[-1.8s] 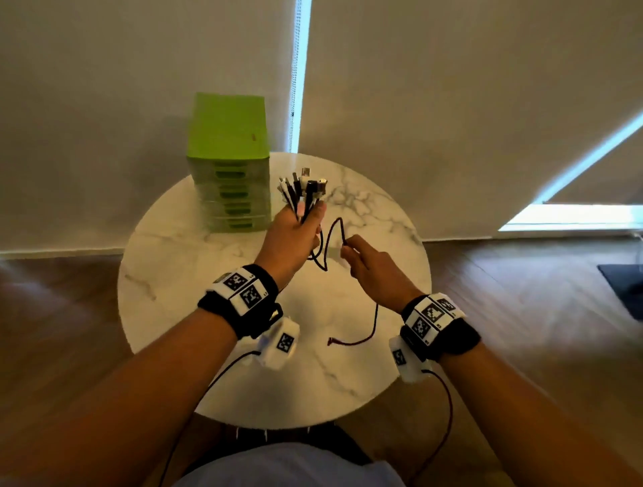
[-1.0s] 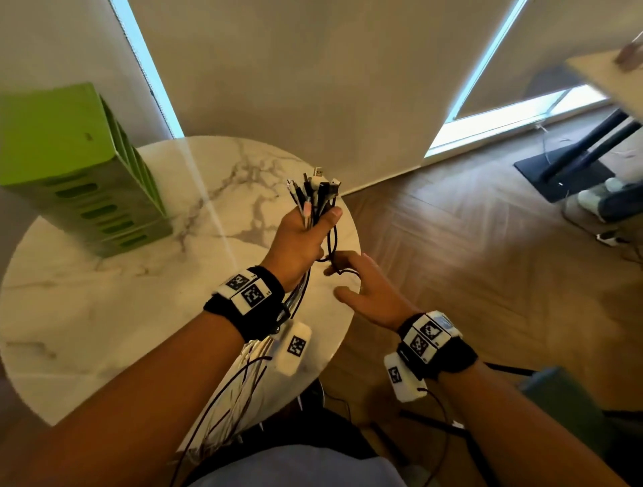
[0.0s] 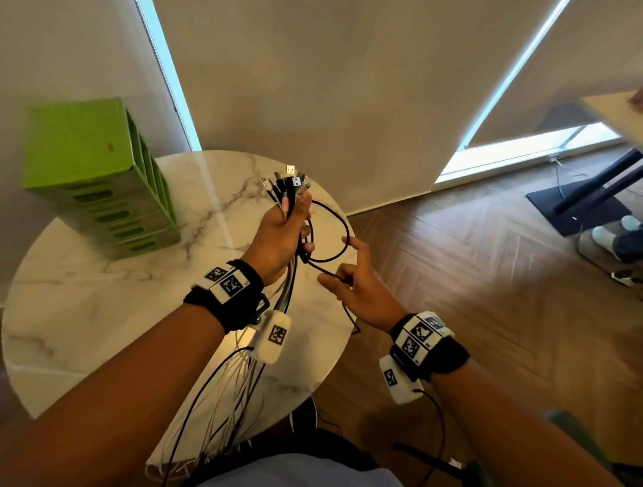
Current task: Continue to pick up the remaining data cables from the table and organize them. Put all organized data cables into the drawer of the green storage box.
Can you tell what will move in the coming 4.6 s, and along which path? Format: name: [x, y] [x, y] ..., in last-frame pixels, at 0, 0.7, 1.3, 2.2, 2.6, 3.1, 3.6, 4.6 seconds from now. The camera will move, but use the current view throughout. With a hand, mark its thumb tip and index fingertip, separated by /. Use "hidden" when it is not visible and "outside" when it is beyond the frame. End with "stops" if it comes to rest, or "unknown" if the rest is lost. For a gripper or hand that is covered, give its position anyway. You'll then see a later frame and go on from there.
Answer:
bundle of black and white data cables: [294, 221] [281, 228] [276, 231] [261, 228] [256, 233] [241, 234] [99, 269] outside
left hand: [308, 191]/[311, 207] [299, 196]/[301, 209] [290, 197]/[291, 208] [270, 189]/[280, 207] [264, 188]/[265, 220] [265, 208]/[256, 228] [119, 224]/[109, 212] outside
right hand: [321, 274]/[341, 238] [389, 242]/[384, 257] [304, 286]/[302, 293] [313, 259]/[312, 262] [326, 304]/[339, 265] [239, 263]/[232, 262] [97, 296]/[100, 305] outside

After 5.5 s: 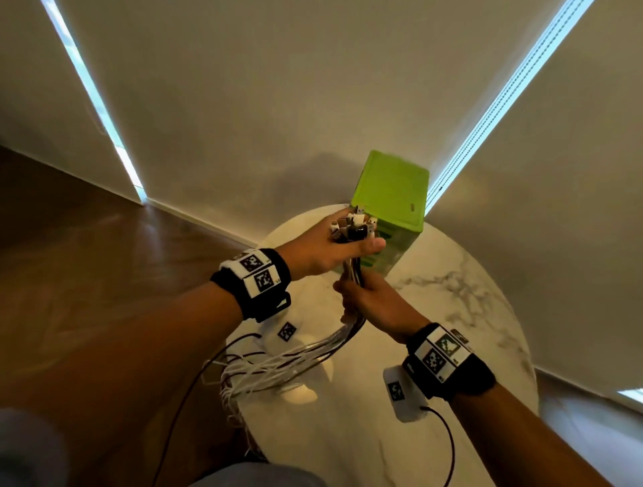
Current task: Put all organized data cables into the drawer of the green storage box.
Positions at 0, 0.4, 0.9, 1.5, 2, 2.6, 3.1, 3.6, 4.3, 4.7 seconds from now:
bundle of black and white data cables: [354, 266] [372, 263] [392, 274] [419, 317] [380, 335] [402, 313] [385, 315] [381, 312] [380, 312] [402, 292]
left hand: [379, 240]/[374, 229] [404, 236]/[404, 220] [386, 336]/[385, 305] [366, 360]/[342, 350] [358, 293]/[345, 312] [353, 320]/[347, 319] [356, 289]/[374, 295] [364, 279]/[394, 288] [371, 267]/[391, 279] [391, 358]/[382, 357]
right hand: [339, 280]/[342, 291] [354, 267]/[348, 270] [383, 266]/[377, 284] [421, 263]/[431, 278] [361, 337]/[360, 319] [391, 320]/[387, 317] [370, 322]/[371, 326] [360, 323]/[357, 312] [359, 323]/[356, 324] [379, 294]/[377, 299]

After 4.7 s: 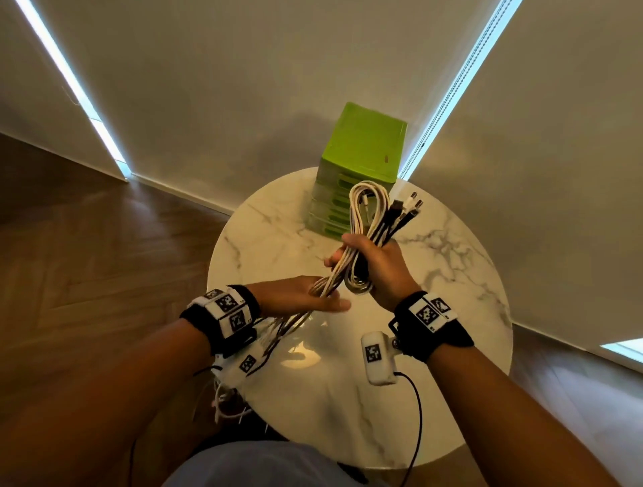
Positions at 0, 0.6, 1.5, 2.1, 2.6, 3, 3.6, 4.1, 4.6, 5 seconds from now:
bundle of black and white data cables: [367, 236] [354, 234] [324, 284] [340, 278] [336, 270] [325, 267] [338, 263] [336, 262] [374, 229] [404, 215]
left hand: [353, 298]/[349, 302] [341, 297]/[326, 306] [311, 297]/[306, 257] [310, 284]/[313, 239] [311, 240]/[314, 245] [313, 240]/[317, 234] [338, 260]/[329, 203] [365, 238]/[342, 212] [339, 293]/[338, 281] [334, 243]/[328, 230]
right hand: [343, 240]/[342, 245] [331, 237]/[331, 248] [304, 291]/[308, 288] [323, 299]/[320, 294] [314, 278]/[318, 269] [294, 298]/[307, 262] [317, 280]/[316, 278] [312, 275]/[310, 271] [345, 235]/[347, 249] [375, 217]/[380, 224]

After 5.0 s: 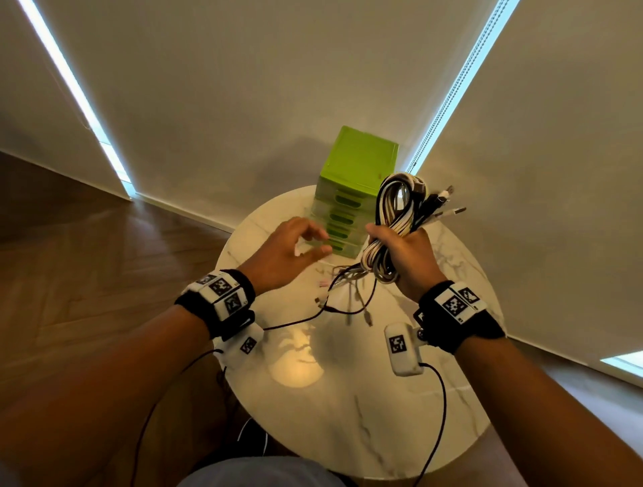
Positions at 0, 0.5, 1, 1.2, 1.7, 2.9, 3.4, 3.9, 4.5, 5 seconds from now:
bundle of black and white data cables: [395, 226] [396, 217] [374, 259] [370, 269] [369, 270] [373, 253] [373, 255] [422, 235] [360, 253] [368, 254]
left hand: [331, 252]/[326, 240] [336, 230]/[368, 252] [329, 230]/[329, 236] [339, 232]/[340, 247] [345, 230]/[331, 231] [343, 235]/[365, 244] [367, 211]/[374, 224] [344, 286]/[340, 291] [335, 205]/[344, 215] [333, 199]/[365, 202]
right hand: [369, 227]/[373, 234] [369, 215]/[371, 223] [355, 266]/[358, 274] [350, 274]/[348, 281] [345, 284]/[337, 284] [351, 264]/[348, 256] [350, 266]/[347, 266] [396, 244]/[397, 242] [340, 265]/[338, 240] [346, 268]/[348, 252]

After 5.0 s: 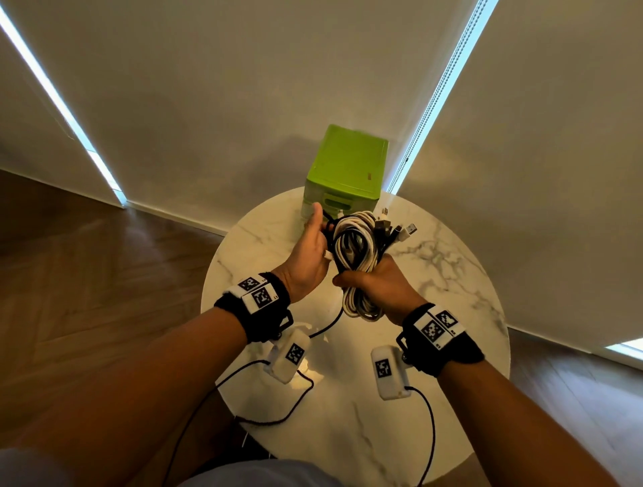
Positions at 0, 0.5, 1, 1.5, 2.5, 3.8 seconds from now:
bundle of black and white data cables: [358, 261] [386, 250] [376, 269] [355, 268] [387, 260] [368, 291]
left hand: [318, 206]/[353, 206] [338, 295]/[329, 319] [310, 274]/[283, 275] [318, 217]/[340, 223] [330, 302]/[322, 314] [324, 276]/[331, 270]
right hand: [336, 278]/[337, 261] [358, 249]/[357, 256] [350, 280]/[355, 283] [334, 280]/[333, 264] [358, 260]/[355, 264] [350, 303]/[351, 304]

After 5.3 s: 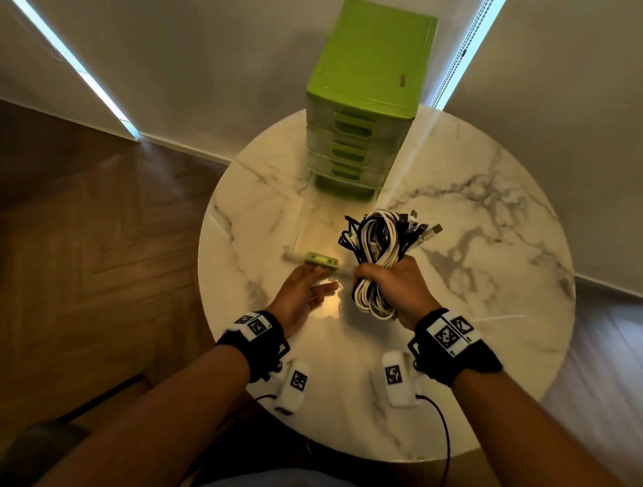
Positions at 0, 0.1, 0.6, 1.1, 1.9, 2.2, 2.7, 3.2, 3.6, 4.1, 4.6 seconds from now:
bundle of black and white data cables: [377, 259] [370, 250] [328, 215] [326, 215] [333, 224] [331, 227] [331, 224] [329, 222] [330, 216] stops
left hand: [322, 269]/[327, 268] [322, 273]/[328, 275] [294, 245]/[289, 237] [317, 197]/[331, 188] [344, 210]/[358, 199] [343, 220]/[370, 204] [336, 229]/[356, 208] [333, 217]/[350, 204] [317, 193]/[330, 190] [331, 190]/[310, 157] [328, 184]/[317, 146]
right hand: [354, 268]/[361, 277] [348, 261]/[356, 266] [307, 220]/[319, 224] [308, 213]/[326, 223] [327, 221]/[358, 208] [331, 229]/[353, 219] [333, 243]/[352, 217] [314, 234]/[345, 200] [316, 231]/[326, 205] [306, 273]/[323, 207] [304, 266]/[322, 197]

